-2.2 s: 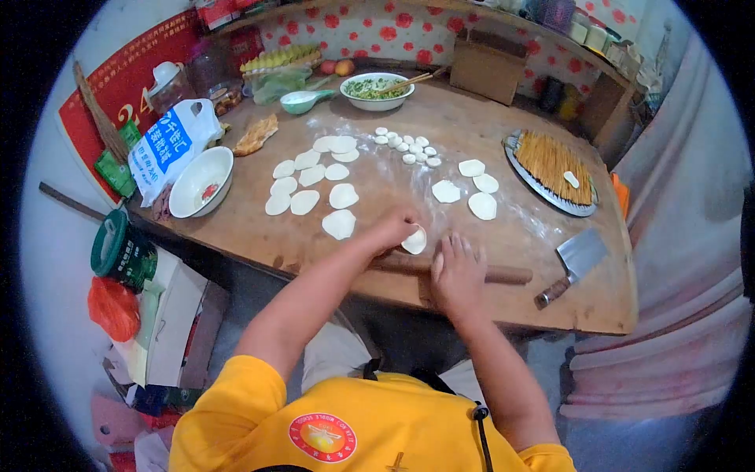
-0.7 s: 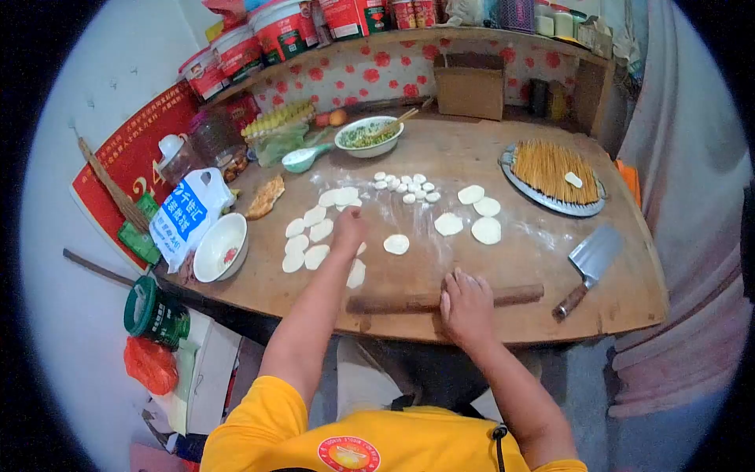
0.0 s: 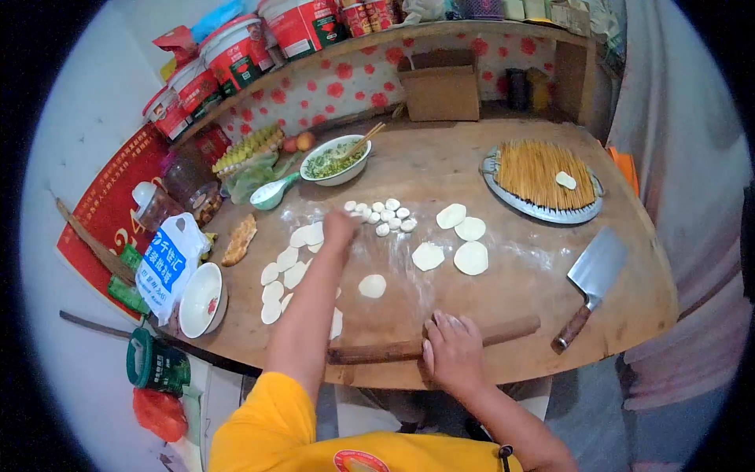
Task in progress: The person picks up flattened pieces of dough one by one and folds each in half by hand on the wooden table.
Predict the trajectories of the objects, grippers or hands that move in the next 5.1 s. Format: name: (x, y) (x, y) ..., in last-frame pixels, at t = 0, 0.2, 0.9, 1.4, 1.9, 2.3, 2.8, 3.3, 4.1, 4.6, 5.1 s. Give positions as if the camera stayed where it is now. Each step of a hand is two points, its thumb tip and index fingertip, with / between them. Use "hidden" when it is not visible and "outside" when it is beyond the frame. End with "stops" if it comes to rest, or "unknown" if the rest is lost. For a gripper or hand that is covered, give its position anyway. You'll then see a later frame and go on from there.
wooden rolling pin: (434, 347) (440, 348) (442, 352) (440, 310) (436, 327) (437, 328) (434, 331) (440, 355) (428, 327) (437, 347) (431, 371)
white dough piece: hidden (412, 292) (416, 338) (416, 338) (416, 338) (417, 335) (419, 331) (400, 347) (400, 349) (400, 331) (406, 340)
left hand: (359, 223)/(355, 220) (415, 284)/(412, 281) (399, 338)/(389, 317) (402, 285)/(389, 258) (417, 322)/(412, 291) (432, 318)/(431, 313) (428, 320)/(431, 311) (409, 326)/(412, 320) (419, 316)/(416, 315) (408, 304)/(408, 300) (412, 309)/(416, 307)
right hand: (427, 343)/(433, 324) (426, 348)/(435, 334) (444, 348)/(453, 335) (443, 279)/(449, 256) (441, 303)/(443, 278) (443, 312)/(445, 290) (440, 317)/(444, 297) (438, 341)/(441, 318) (425, 306)/(426, 284) (425, 339)/(428, 314) (434, 375)/(435, 352)

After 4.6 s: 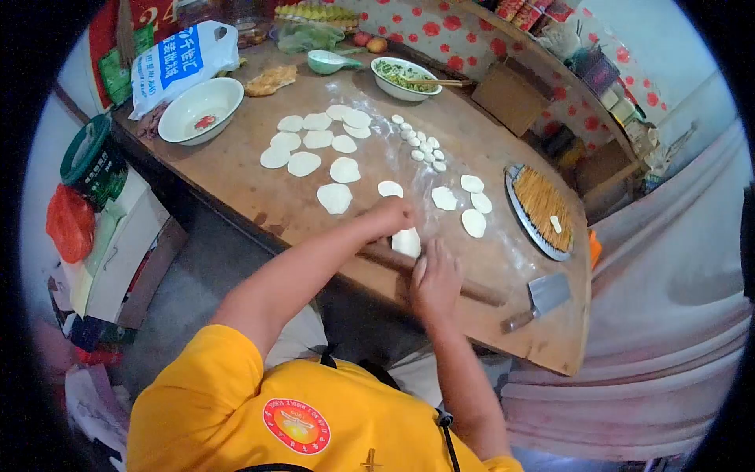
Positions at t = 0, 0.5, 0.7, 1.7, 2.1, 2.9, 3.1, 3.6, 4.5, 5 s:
wooden rolling pin: (427, 273) (417, 289) (421, 284) (429, 276) (422, 283) (426, 252) (427, 262) (426, 284) (427, 250) (422, 281)
white dough piece: (406, 242) (430, 247) (414, 251) (417, 248) (415, 255) (405, 248) (413, 247) (433, 245) (414, 250) (431, 249)
left hand: (411, 226)/(410, 223) (428, 229)/(430, 229) (407, 236)/(412, 235) (419, 239)/(416, 232) (409, 242)/(415, 240) (415, 234)/(416, 232) (416, 238)/(416, 234) (429, 230)/(433, 229) (425, 237)/(425, 236) (427, 230)/(425, 229)
right hand: (423, 260)/(434, 242) (418, 295)/(431, 274) (425, 268)/(441, 250) (426, 262)/(442, 244) (421, 282)/(441, 260) (434, 232)/(445, 220) (430, 240)/(441, 225) (426, 285)/(444, 266) (441, 225)/(455, 211) (422, 286)/(445, 264)

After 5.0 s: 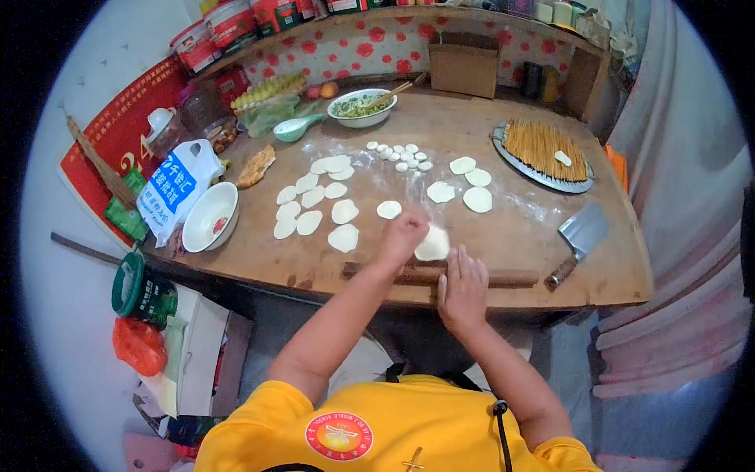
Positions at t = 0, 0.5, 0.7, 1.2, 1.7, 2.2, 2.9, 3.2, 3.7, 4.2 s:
wooden rolling pin: (441, 275) (438, 260) (436, 256) (427, 275) (426, 274) (434, 276) (450, 274) (452, 277) (446, 278) (440, 255)
white dough piece: (432, 243) (420, 243) (425, 239) (334, 241) (286, 255) stops
white dough piece: (401, 166) (401, 166) (401, 166) (401, 166) (401, 166) (401, 166) (426, 199) (439, 217) (439, 263) (434, 263)
left hand: (427, 229)/(424, 228) (414, 236)/(416, 230) (423, 240)/(420, 236) (321, 234)/(322, 226) (276, 247)/(274, 242) (287, 249)/(268, 235) (403, 178)/(404, 175) (438, 221)/(437, 218) (439, 261)/(438, 257) (408, 236)/(400, 213)
right hand: (443, 280)/(456, 251) (439, 249)/(448, 230) (439, 247)/(447, 228) (439, 276)/(443, 251) (440, 275)/(443, 252) (443, 280)/(447, 259) (445, 281)/(454, 260) (446, 284)/(457, 266) (450, 283)/(460, 273) (453, 236)/(458, 225)

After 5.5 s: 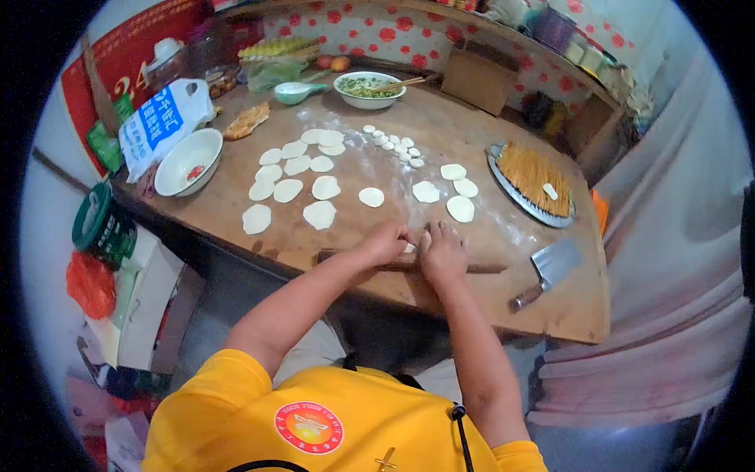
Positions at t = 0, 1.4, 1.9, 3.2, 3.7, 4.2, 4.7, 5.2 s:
white dough piece: (408, 248) (398, 243) (391, 249) (386, 242) (391, 238) (392, 243) (388, 246) (387, 235)
left hand: (407, 243)/(408, 242) (392, 245)/(394, 242) (389, 238)/(391, 238) (389, 230)/(385, 232) (391, 242)/(389, 234) (394, 238)/(397, 236) (389, 236)/(392, 234) (388, 226)/(384, 225)
right hand: (427, 237)/(435, 223) (416, 241)/(421, 225) (413, 264)/(422, 243) (414, 245)/(422, 230) (413, 238)/(420, 223) (411, 240)/(420, 226) (414, 252)/(421, 236) (410, 238)/(420, 223)

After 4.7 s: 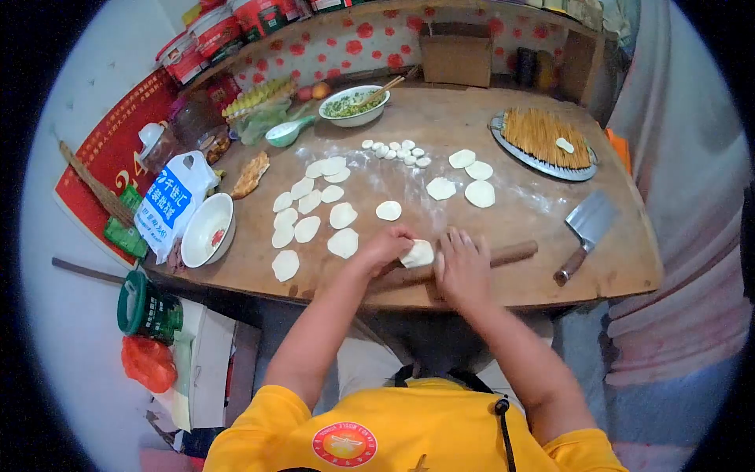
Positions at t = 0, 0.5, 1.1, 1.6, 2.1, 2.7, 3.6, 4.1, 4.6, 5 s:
wooden rolling pin: (446, 268) (441, 257) (446, 275) (446, 276) (445, 267) (447, 263) (459, 276) (447, 253) stops
white dough piece: (418, 254) (415, 243) (409, 245) (406, 248) (407, 220) (381, 185) stops
white dough piece: (367, 144) (367, 144) (367, 144) (367, 144) (367, 144) (366, 148) (432, 265) stops
left hand: (415, 244)/(418, 242) (413, 234)/(409, 235) (408, 237)/(408, 236) (402, 234)/(402, 232) (409, 204)/(410, 208) (361, 143)/(356, 139) (437, 262)/(439, 260) (420, 247)/(416, 221) (419, 247)/(409, 219) (428, 254)/(425, 233)
right hand: (443, 253)/(446, 235) (436, 241)/(441, 222) (443, 273)/(448, 248) (443, 272)/(448, 247) (440, 256)/(445, 238) (440, 258)/(444, 240) (455, 269)/(463, 256) (445, 224)/(454, 210) (441, 222)/(451, 202) (444, 238)/(449, 221)

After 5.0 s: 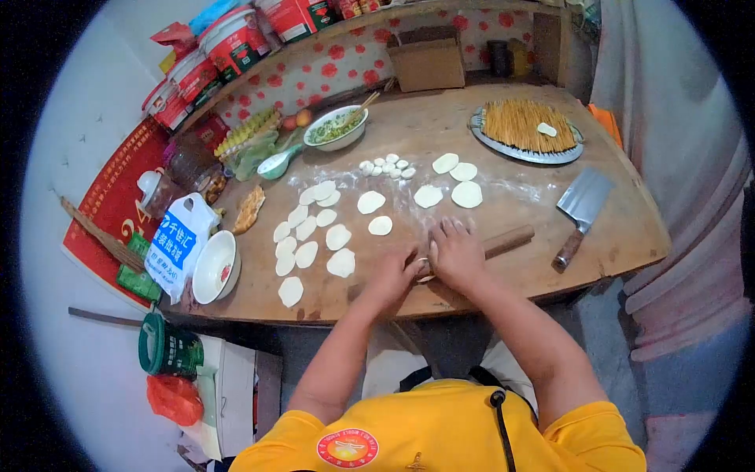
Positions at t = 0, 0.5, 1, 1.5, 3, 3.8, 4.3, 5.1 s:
wooden rolling pin: (444, 261) (458, 289) (451, 273) (448, 264) (443, 270) (436, 264) stops
white dough piece: (425, 271) (414, 262) (434, 264) (434, 257) (431, 259) (426, 249) (420, 250) (415, 258)
left hand: (421, 262)/(416, 242) (408, 248)/(411, 250) (432, 263)/(433, 261) (430, 256)/(429, 258) (423, 249)/(426, 246) (426, 253)/(424, 251) (418, 251)/(421, 245) (407, 253)/(414, 249)
right hand: (435, 244)/(437, 227) (457, 283)/(459, 264) (448, 248)/(454, 235) (444, 233)/(445, 221) (438, 250)/(438, 232) (434, 250)/(436, 235) (433, 247)/(434, 232) (434, 254)/(435, 233)

